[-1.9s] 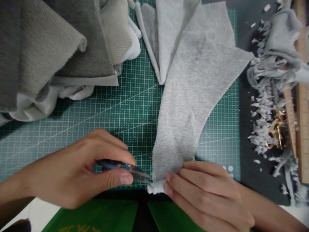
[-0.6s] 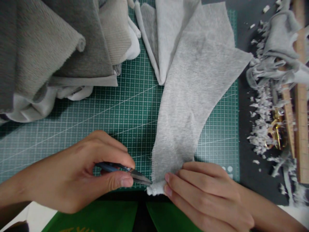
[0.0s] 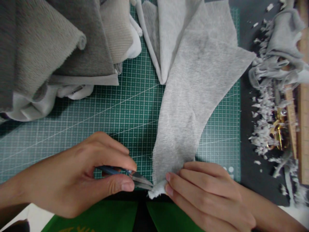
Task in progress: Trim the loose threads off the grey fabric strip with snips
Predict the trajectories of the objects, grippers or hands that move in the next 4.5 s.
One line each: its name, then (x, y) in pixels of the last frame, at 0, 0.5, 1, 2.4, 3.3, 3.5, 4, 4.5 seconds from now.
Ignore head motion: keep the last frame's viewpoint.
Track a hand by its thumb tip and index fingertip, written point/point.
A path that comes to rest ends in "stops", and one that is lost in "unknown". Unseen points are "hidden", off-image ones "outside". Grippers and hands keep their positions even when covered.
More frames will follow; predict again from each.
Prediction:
blue-handled thread snips: (127, 175) (123, 166) (126, 172) (127, 173) (123, 167) (119, 164) (125, 173) (126, 173)
left hand: (126, 175)/(135, 173) (124, 170)/(132, 162) (128, 175)/(135, 172) (129, 174)/(135, 171) (122, 173)/(131, 161) (117, 168)/(129, 158) (125, 176)/(136, 168) (126, 176)/(135, 172)
right hand: (181, 191)/(167, 192) (176, 189)/(165, 191) (179, 190)/(164, 193) (173, 187)/(162, 193) (178, 188)/(165, 192) (178, 189)/(165, 192) (178, 190)/(164, 193) (177, 185)/(165, 193)

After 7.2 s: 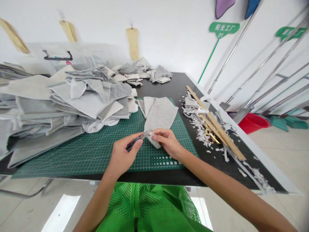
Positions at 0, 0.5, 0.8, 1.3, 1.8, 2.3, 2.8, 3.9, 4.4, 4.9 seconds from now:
blue-handled thread snips: (137, 140) (139, 141) (139, 140) (139, 141) (139, 141) (139, 142) (132, 136) (119, 139) stops
left hand: (141, 140)/(144, 134) (143, 141)/(145, 136) (143, 141)/(145, 135) (143, 141)/(145, 135) (143, 141)/(145, 136) (143, 141)/(145, 137) (133, 136)/(134, 133) (123, 137)/(122, 135) stops

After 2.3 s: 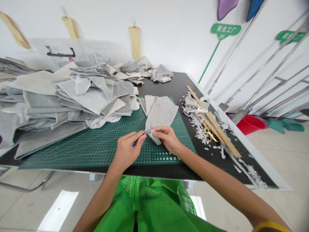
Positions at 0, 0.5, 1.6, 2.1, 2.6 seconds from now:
blue-handled thread snips: (141, 137) (134, 132) (121, 135) stops
left hand: (145, 137)/(146, 133) (135, 132)/(135, 129) (125, 133)/(124, 131) stops

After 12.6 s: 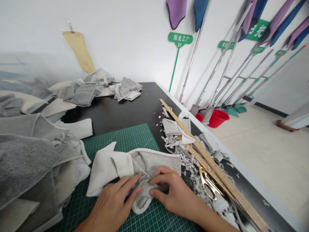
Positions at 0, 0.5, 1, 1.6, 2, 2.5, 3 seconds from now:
right hand: (151, 193)/(147, 188) (152, 185)/(149, 191) (197, 161)/(193, 164) (206, 176)/(201, 177) (175, 184)/(169, 180) (171, 182)/(171, 185) (195, 171)/(196, 174)

